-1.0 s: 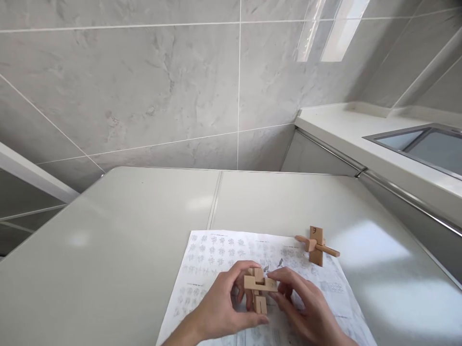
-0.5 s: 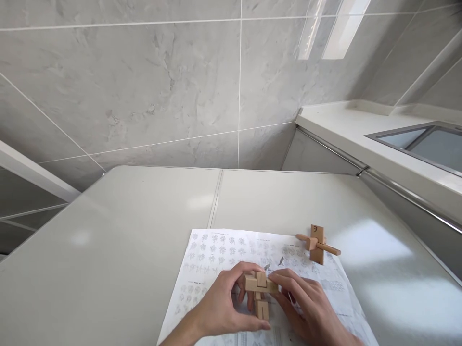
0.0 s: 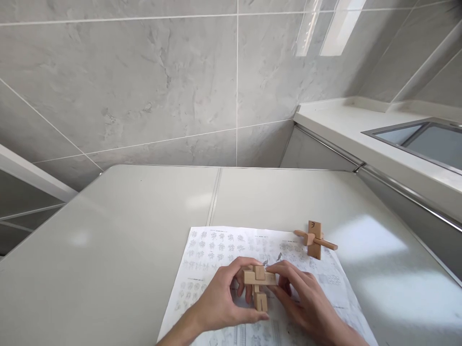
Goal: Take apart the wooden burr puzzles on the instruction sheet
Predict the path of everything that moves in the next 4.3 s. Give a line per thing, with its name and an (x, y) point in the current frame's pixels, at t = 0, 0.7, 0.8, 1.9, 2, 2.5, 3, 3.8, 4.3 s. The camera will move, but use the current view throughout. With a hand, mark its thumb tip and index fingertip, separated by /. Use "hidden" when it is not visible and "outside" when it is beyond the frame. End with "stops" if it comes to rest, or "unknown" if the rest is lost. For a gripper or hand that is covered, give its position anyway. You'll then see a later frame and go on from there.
light wooden block burr puzzle: (260, 284) (241, 255) (242, 256) (256, 273) (258, 275) (260, 282) (262, 287) (267, 299) (267, 296)
left hand: (273, 326)/(265, 273) (255, 274)/(239, 242) (257, 277)/(242, 244) (268, 301)/(257, 259) (269, 303)/(259, 263) (270, 312)/(263, 267) (271, 322)/(266, 272) outside/(269, 278) (263, 325)/(272, 283)
right hand: (276, 282)/(266, 274) (268, 294)/(261, 292) (267, 288)/(263, 289) (274, 281)/(270, 273) (274, 285)/(269, 274) (276, 285)/(269, 286) (277, 291)/(269, 290) (271, 300)/(260, 308) (279, 299)/(264, 288)

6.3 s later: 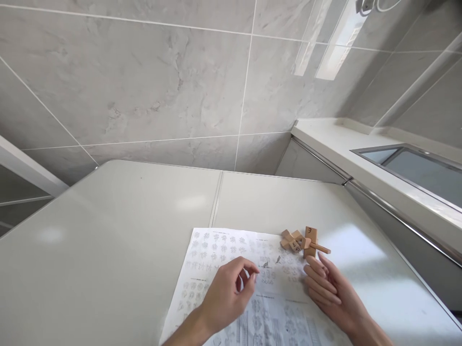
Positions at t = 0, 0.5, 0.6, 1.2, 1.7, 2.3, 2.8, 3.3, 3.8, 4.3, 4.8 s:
brown flat-slat wooden burr puzzle: (311, 243) (317, 240) (322, 236) (253, 281) (252, 275) (254, 273) (253, 274) (253, 270) (257, 282) (240, 255) (245, 258)
left hand: (256, 275)/(261, 280) (261, 296)/(266, 297) (258, 289)/(263, 292) (272, 340)/(257, 254) (264, 308)/(256, 248) (271, 313)/(253, 247) (268, 318)/(256, 250) (269, 312)/(248, 244) (272, 334)/(256, 250) (254, 276)/(237, 234) (261, 285)/(239, 236)
right hand: (317, 252)/(324, 276) (323, 244)/(329, 267) (327, 246)/(328, 270) (263, 272)/(261, 301) (262, 266)/(259, 280) (267, 271)/(260, 275) (268, 274)/(260, 277) (267, 277)/(267, 249) (260, 289)/(253, 265) (266, 276)/(272, 246) (248, 301)/(253, 254)

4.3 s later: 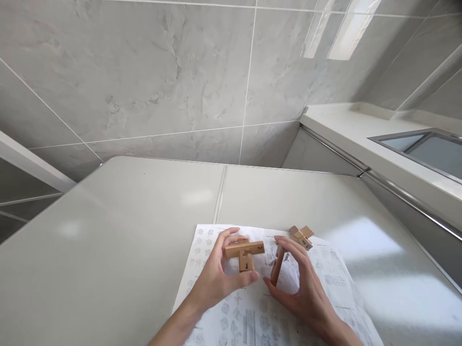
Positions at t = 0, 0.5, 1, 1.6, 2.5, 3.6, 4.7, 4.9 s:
brown flat-slat wooden burr puzzle: (245, 253) (250, 255) (259, 270) (265, 287) (256, 269) (252, 273) (209, 237) (209, 237)
left hand: (260, 275)/(241, 230) (267, 284)/(243, 233) (278, 315)/(257, 248) (285, 339)/(272, 261) (252, 267)/(258, 250) (268, 295)/(265, 251) (262, 288)/(258, 297) (261, 288)/(257, 296)
right hand: (272, 273)/(279, 243) (253, 299)/(259, 251) (273, 264)/(270, 268) (277, 262)/(275, 264) (282, 250)/(283, 268) (271, 265)/(264, 260) (270, 267)/(264, 268) (270, 266)/(263, 267)

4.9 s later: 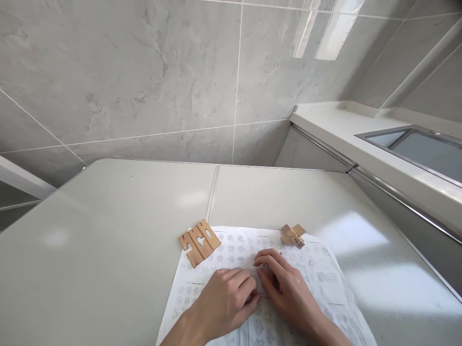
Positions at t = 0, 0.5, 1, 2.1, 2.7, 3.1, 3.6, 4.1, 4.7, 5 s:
light wooden block burr puzzle: (293, 235) (293, 235) (293, 235) (262, 246) (248, 276) (251, 285) (249, 287) (249, 283) (240, 259) (245, 262)
left hand: (254, 293)/(250, 301) (252, 289)/(249, 299) (253, 290)/(249, 301) (249, 263)/(243, 254) (263, 310)/(254, 262) (273, 337)/(261, 272) (273, 339)/(255, 274) (281, 324)/(249, 273) (257, 277)/(244, 251) (266, 287)/(250, 251)
right hand: (263, 269)/(256, 271) (262, 266)/(259, 263) (269, 253)/(273, 259) (271, 256)/(264, 259) (260, 284)/(255, 276) (260, 306)/(264, 284) (248, 300)/(274, 292) (257, 283)/(269, 284) (258, 272)/(255, 267) (259, 274)/(254, 262)

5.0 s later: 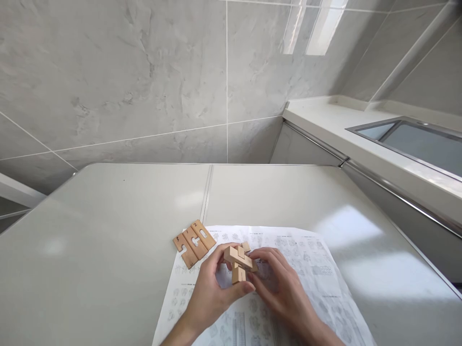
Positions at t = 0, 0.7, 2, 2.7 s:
light wooden block burr puzzle: (239, 261) (234, 261) (236, 270) (174, 272)
left hand: (258, 286)/(243, 250) (252, 276)/(233, 244) (252, 291)/(246, 252) (193, 273)/(168, 246)
right hand: (254, 273)/(248, 261) (265, 253)/(258, 258) (257, 262)/(252, 271) (256, 270)/(253, 281)

